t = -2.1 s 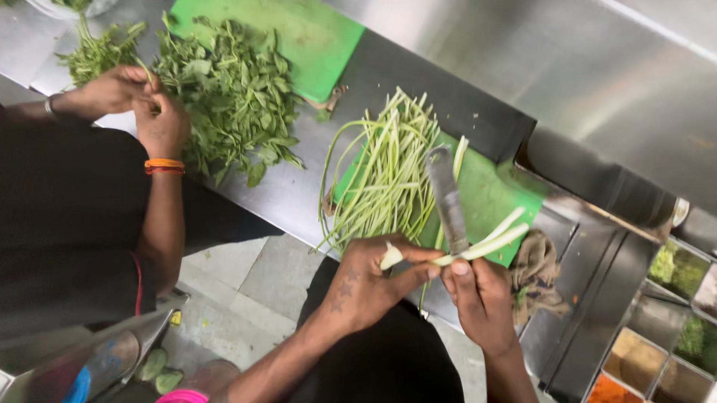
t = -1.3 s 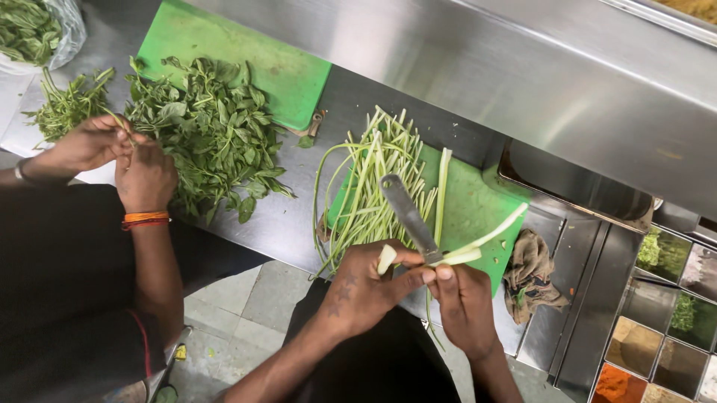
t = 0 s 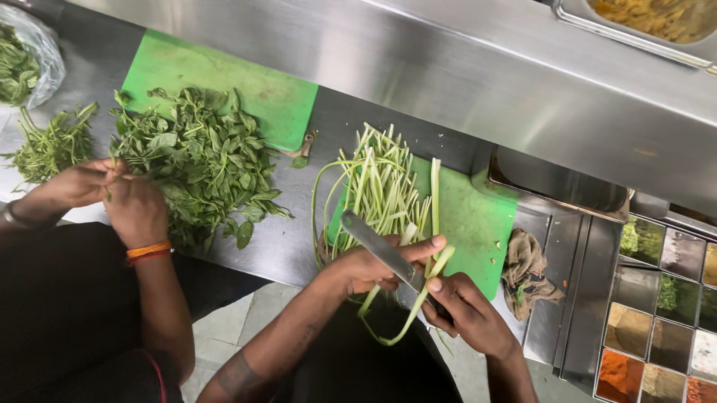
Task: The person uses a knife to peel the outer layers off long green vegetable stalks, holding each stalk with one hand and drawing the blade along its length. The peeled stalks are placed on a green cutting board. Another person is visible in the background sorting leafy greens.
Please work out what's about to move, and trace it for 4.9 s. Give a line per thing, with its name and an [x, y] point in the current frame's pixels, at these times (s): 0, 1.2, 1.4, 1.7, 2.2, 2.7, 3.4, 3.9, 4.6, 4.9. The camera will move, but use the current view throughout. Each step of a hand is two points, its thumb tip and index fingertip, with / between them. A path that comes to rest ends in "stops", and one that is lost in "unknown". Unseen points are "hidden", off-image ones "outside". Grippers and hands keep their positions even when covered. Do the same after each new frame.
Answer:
long knife with black handle: [394, 261] [432, 311] [443, 306] [452, 227] [454, 209] [445, 240] [441, 231] [438, 233] [417, 221] [418, 221]
slender green stalk: [421, 300] [405, 274] [390, 277] [376, 276] [378, 258] [400, 275] [399, 262] [410, 269] [415, 260] [419, 258]
green stalk with white base: [373, 293] [380, 293] [325, 269] [328, 252] [357, 265] [365, 282] [377, 271] [371, 274] [373, 268] [367, 269]
left hand: [443, 239]/[419, 274] [406, 294]/[399, 297] [354, 270]/[374, 252] [367, 249]/[372, 252] [407, 264]/[417, 244] [419, 284]/[434, 272] [428, 279]/[439, 261] [428, 279]/[432, 256] [426, 274]/[425, 256] [422, 271]/[420, 252]
right hand: [434, 278]/[434, 304] [424, 253]/[413, 253] [430, 259]/[422, 261] [418, 276]/[419, 276] [455, 264]/[441, 270] [441, 279]/[443, 267] [452, 268]/[443, 269] [442, 266]/[437, 263] [447, 256]/[434, 270] [437, 260]/[427, 268]

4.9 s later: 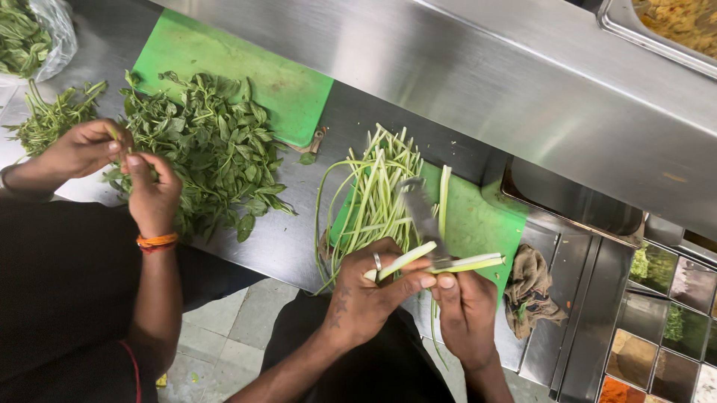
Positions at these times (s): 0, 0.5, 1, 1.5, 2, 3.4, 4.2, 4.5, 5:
long knife with black handle: [427, 229] [400, 226] [460, 223] [480, 226] [449, 249] [423, 209] [451, 203] [474, 215] [441, 229]
slender green stalk: [426, 269] [419, 261] [382, 210] [418, 278] [423, 294] [386, 257] [402, 244] hidden hidden
green stalk with white base: [371, 275] [370, 270] [362, 219] [369, 253] [379, 296] [335, 271] [361, 250] [375, 186] [390, 270]
left hand: [428, 283]/[427, 262] [418, 274]/[414, 264] [399, 209]/[376, 197] [418, 290]/[413, 299] [417, 306]/[419, 304] [381, 267]/[387, 251] [395, 252]/[397, 256] [406, 189]/[374, 166] [396, 241]/[400, 207]
right hand: [444, 272]/[432, 279] [435, 266]/[417, 281] [478, 255]/[456, 269] [443, 269]/[437, 264] [431, 293]/[427, 285] [434, 244]/[425, 252] [433, 246]/[430, 228] [453, 251]/[448, 242] [424, 268]/[409, 263]

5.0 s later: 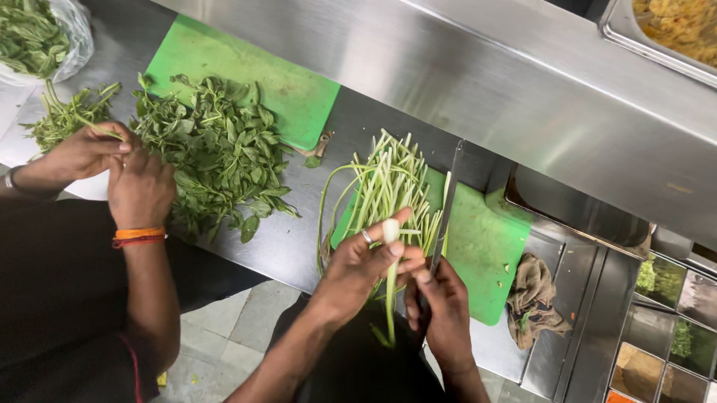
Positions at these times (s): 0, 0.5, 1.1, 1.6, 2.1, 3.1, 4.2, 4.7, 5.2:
long knife with black handle: [443, 235] [464, 260] [431, 260] [436, 249] [432, 255] [447, 238] [426, 241] [414, 240] [415, 246]
green stalk with white base: [391, 274] [407, 294] [413, 298] [423, 292] [432, 292] [442, 279] [430, 276] [412, 295] [416, 288]
left hand: [397, 245]/[402, 212] [422, 307]/[433, 278] [432, 312]/[438, 281] [431, 307]/[434, 282] [427, 304]/[435, 291] [420, 292]/[433, 276] [411, 286]/[428, 275] [414, 226]/[436, 270] [434, 223]/[442, 258]
right hand: [425, 273]/[410, 268] [446, 300]/[450, 287] [456, 297]/[445, 286] [453, 290]/[443, 287] [443, 295]/[435, 297] [434, 284]/[433, 284] [431, 281]/[417, 282] [432, 278]/[424, 306] [429, 282]/[416, 316]

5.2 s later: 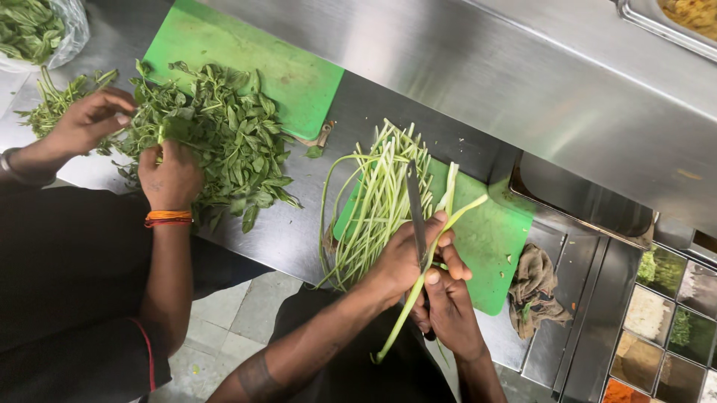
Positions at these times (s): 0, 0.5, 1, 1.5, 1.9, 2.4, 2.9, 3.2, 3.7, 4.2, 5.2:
long knife with black handle: [420, 235] [401, 245] [340, 339] [511, 203] [462, 214] [441, 199] [461, 233] [454, 250] [482, 275] [521, 251] [515, 233]
green stalk with white base: [421, 278] [415, 273] [378, 224] [390, 222] [381, 272] [371, 190] hidden hidden hidden hidden hidden
thick long green stalk: [450, 196] [450, 196] [450, 196] [450, 196] [450, 196] [450, 196] [450, 196] [438, 236] [543, 218] [569, 367] [636, 339]
left hand: [440, 212]/[447, 247] [425, 200]/[440, 229] [373, 148]/[390, 153] [405, 235]/[406, 235] [354, 227]/[371, 225] [375, 190]/[373, 175] [402, 219]/[397, 207] [430, 202]/[430, 200] [445, 255]/[462, 223] [459, 312]/[479, 277] [487, 310]/[491, 278]
right hand: [434, 272]/[420, 305] [424, 275]/[420, 310] [384, 353]/[415, 351] [461, 255]/[465, 233] [439, 254]/[437, 253] [430, 232]/[435, 228] [438, 251]/[445, 253] [420, 274]/[425, 277] [468, 316]/[451, 319] [489, 305]/[498, 286] [511, 289]/[502, 287]

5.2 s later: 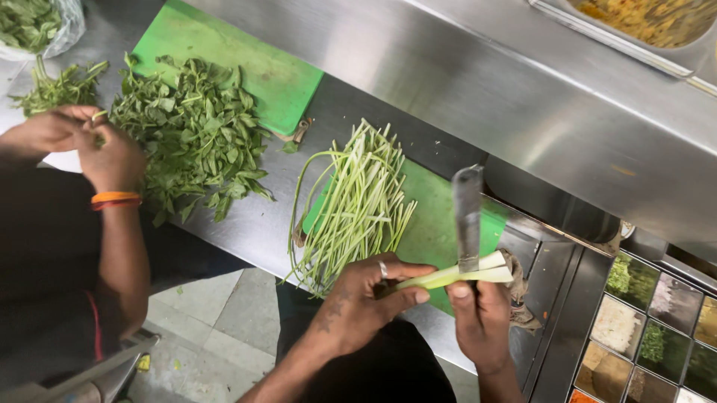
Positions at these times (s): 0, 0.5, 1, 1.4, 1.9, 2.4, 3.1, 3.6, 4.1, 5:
long knife with black handle: [468, 229] [463, 233] [463, 237] [453, 236] [428, 237] [427, 239] [444, 238] [409, 251] [434, 240] hidden
thick long green stalk: [437, 279] [457, 294] [481, 300] [470, 301] [454, 300] [449, 291] [434, 289] [423, 285] [420, 283] [399, 285]
left hand: [426, 300]/[434, 270] [434, 306]/[436, 276] [433, 302]/[436, 271] [431, 302]/[434, 275] [430, 297]/[431, 278] [429, 295]/[431, 275] [421, 290]/[435, 280] [422, 289]/[435, 283] [418, 293]/[431, 277] [423, 180]/[441, 185]
right hand: [459, 284]/[455, 284] [475, 278]/[452, 291] [477, 278]/[450, 293] [466, 282]/[444, 301] [451, 286]/[430, 294] [445, 279]/[433, 298] [443, 287]/[440, 288] [435, 288]/[430, 292] [438, 291]/[426, 293] outside

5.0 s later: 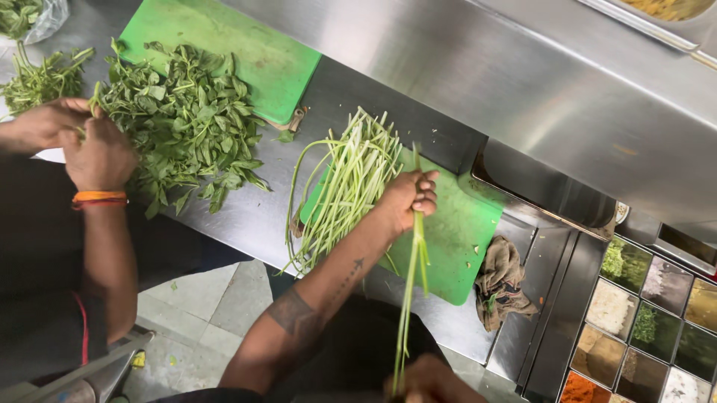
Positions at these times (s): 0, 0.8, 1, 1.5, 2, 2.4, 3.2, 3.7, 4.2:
long knife with black handle: hidden [479, 213] [459, 209] [464, 230] [450, 244] [443, 224] [419, 227] [419, 233] [430, 225]
thick long green stalk: [414, 257] [415, 284] [401, 291] [401, 275] [425, 285] [423, 273] [436, 267] [440, 269] [441, 265]
left hand: [421, 168]/[439, 173] [393, 316]/[408, 335] [372, 320]/[386, 339] [413, 281]/[427, 252] [427, 294]/[441, 270] [431, 286]/[433, 264] [425, 279]/[434, 264] [429, 282]/[436, 268] [424, 283]/[426, 260]
right hand: [422, 396]/[412, 394] [447, 246]/[438, 236] [436, 249]/[439, 231] [446, 283]/[449, 287] [436, 286]/[446, 268] [458, 267]/[447, 279] [438, 270]/[434, 284] [442, 272]/[434, 288] [452, 264]/[439, 286]

